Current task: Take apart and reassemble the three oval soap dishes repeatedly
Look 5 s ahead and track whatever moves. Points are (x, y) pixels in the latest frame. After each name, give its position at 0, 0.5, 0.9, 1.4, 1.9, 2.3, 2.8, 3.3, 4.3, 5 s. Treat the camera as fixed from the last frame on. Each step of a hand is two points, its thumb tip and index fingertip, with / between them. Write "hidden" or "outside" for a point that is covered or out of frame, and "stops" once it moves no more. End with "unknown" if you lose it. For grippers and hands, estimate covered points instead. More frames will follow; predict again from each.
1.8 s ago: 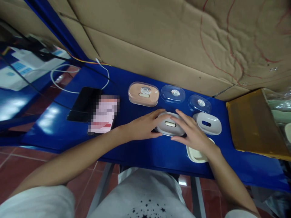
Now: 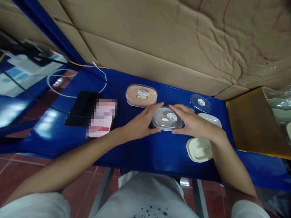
grey slotted soap dish insert: (166, 121) (166, 121) (170, 112) (171, 107) stops
clear oval lid with sticker: (167, 117) (167, 118) (171, 109) (172, 105) stops
grey slotted soap dish insert: (211, 120) (211, 120) (211, 120) (209, 125) (209, 125) (211, 124) (196, 132) (192, 132) (189, 129) (188, 130)
cream oval soap dish base: (200, 150) (200, 150) (200, 150) (200, 150) (208, 151) (206, 146) (184, 138) hidden hidden hidden
left hand: (160, 131)/(164, 103) (161, 130)/(166, 107) (160, 127)/(166, 108) (167, 136)/(177, 128) (192, 158)/(203, 145) (191, 154)/(196, 138) (179, 142)/(185, 122) (179, 141)/(185, 124) (177, 137)/(182, 126) (176, 140)/(183, 124)
right hand: (173, 131)/(166, 105) (171, 130)/(165, 106) (174, 122)/(171, 100) (205, 123)/(201, 109) (205, 133)/(207, 114) (207, 134)/(211, 113) (197, 145)/(196, 121) (192, 143)/(191, 123) (198, 130)/(198, 116) (198, 127)/(191, 120)

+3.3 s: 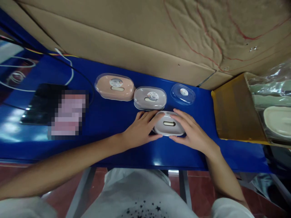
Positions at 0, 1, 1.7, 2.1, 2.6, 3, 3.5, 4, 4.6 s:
left hand: (160, 134)/(165, 116) (157, 130)/(161, 118) (156, 133)/(162, 116) (156, 134)/(162, 117) (157, 134)/(162, 116) (158, 133)/(162, 116) (158, 132)/(161, 118) (155, 129)/(160, 118) (157, 130)/(159, 118)
right hand: (172, 135)/(169, 115) (178, 122)/(178, 107) (178, 118)/(172, 112) (175, 124)/(173, 110) (170, 136)/(169, 114) (170, 136)/(169, 114) (169, 134)/(167, 115) (168, 134)/(164, 119) (180, 118)/(180, 101)

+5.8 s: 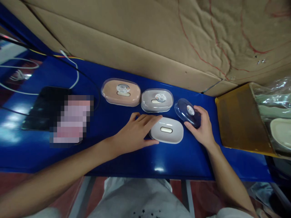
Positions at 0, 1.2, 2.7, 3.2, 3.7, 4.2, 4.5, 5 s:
clear oval lid with sticker: (121, 90) (121, 90) (121, 90) (121, 90) (123, 93) (123, 133) (123, 133) (123, 145)
clear oval lid with sticker: (158, 99) (158, 99) (158, 99) (158, 99) (158, 101) (158, 99) (157, 107) (160, 145)
grey slotted soap dish insert: (167, 130) (167, 132) (178, 157) (195, 124) (214, 145) stops
clear oval lid with sticker: (188, 112) (168, 129) (176, 137) (196, 117) (206, 125) stops
left hand: (157, 140)/(162, 118) (160, 142)/(167, 119) (157, 135)/(164, 120) (134, 108)/(130, 83) (132, 102)/(128, 77) (128, 145)/(128, 121) (128, 146)/(128, 122) (128, 161)/(129, 131)
right hand: (185, 122)/(194, 107) (169, 143)/(171, 122) (174, 140)/(176, 120) (190, 122)/(198, 102) (158, 112)/(157, 87) (157, 110)/(158, 90) (158, 122)/(157, 100) (162, 158)/(158, 134)

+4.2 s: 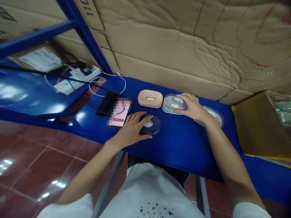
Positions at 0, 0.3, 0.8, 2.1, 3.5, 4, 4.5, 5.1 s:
peach slotted soap dish insert: (151, 99) (151, 99) (151, 99) (151, 106) (152, 114) stops
clear oval lid with sticker: (149, 125) (148, 126) (148, 135) stops
grey slotted soap dish insert: (175, 105) (175, 105) (175, 105) (173, 105) (176, 110) (183, 115) (178, 120) (176, 116)
clear oval lid with sticker: (176, 102) (175, 106) (176, 138) stops
grey slotted soap dish insert: (213, 119) (213, 119) (213, 119) (213, 119) (213, 119) (213, 119) (213, 119) (206, 118)
clear oval lid with sticker: (212, 115) (212, 115) (212, 115) (212, 115) (212, 115) (212, 115) (212, 115) (206, 115)
left hand: (151, 136)/(153, 117) (150, 136)/(153, 118) (150, 148)/(153, 124) (155, 117)/(156, 98) (157, 122)/(158, 106) (155, 123)/(156, 106) (155, 123)/(155, 107) (158, 119)/(161, 105)
right hand: (175, 111)/(176, 96) (175, 119)/(176, 102) (177, 152)/(176, 128) (173, 115)/(170, 100) (177, 118)/(174, 105) (185, 125)/(180, 112) (181, 129)/(174, 114) (199, 124)/(198, 103)

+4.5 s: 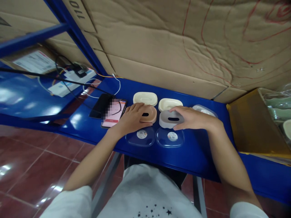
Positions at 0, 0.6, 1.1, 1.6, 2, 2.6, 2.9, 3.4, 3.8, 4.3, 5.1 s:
peach slotted soap dish insert: (145, 114) (146, 114) (139, 112) stops
grey slotted soap dish insert: (206, 113) (199, 116) (194, 118) (194, 119) (196, 119) (196, 119) (196, 119) (192, 121) (192, 118) (200, 126) (200, 144)
clear oval lid with sticker: (205, 111) (200, 113) (195, 116) (195, 115) (197, 102) (194, 101) (195, 101) stops
left hand: (150, 123)/(150, 107) (152, 119)/(155, 105) (161, 124)/(166, 113) (164, 123)/(168, 111) (163, 124)/(167, 111) (162, 125)/(166, 113) (161, 125)/(165, 113) (163, 124)/(166, 111) (162, 124)/(167, 111) (162, 124)/(166, 111) (140, 137)/(144, 126)
right hand: (174, 129)/(168, 113) (193, 123)/(193, 102) (193, 127)/(185, 107) (193, 127)/(183, 108) (190, 113)/(192, 92) (189, 107)/(187, 95) (191, 106)/(188, 99) (189, 128)/(183, 109) (190, 124)/(184, 108) (198, 137)/(192, 115) (196, 140)/(192, 125)

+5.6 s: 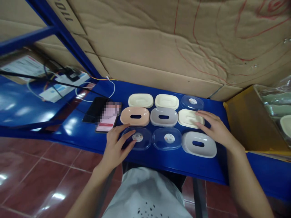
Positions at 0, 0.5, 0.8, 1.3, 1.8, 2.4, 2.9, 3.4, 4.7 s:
grey slotted soap dish insert: (199, 144) (202, 147) (200, 134) (197, 127) (197, 127) (197, 127) (191, 124) (193, 124) (191, 124)
cream oval soap dish base: (191, 119) (194, 120) (206, 117) (215, 114) (205, 113) (194, 108) stops
clear oval lid with sticker: (192, 102) (192, 102) (192, 102) (197, 101) (200, 103) (200, 150) stops
left hand: (132, 140)/(136, 132) (197, 157)/(201, 145) (195, 142)/(194, 137) (191, 109)/(195, 97) (192, 116)/(195, 99) (195, 162)/(199, 147) (141, 144)/(142, 134) (144, 142)/(146, 134) (145, 143)/(145, 131)
right hand: (196, 124)/(193, 115) (196, 128)/(196, 118) (208, 123)/(208, 115) (217, 118)/(219, 112) (209, 120)/(210, 114) (198, 124)/(197, 115) (185, 129)/(184, 118) (199, 123)/(195, 118) (192, 127)/(189, 126)

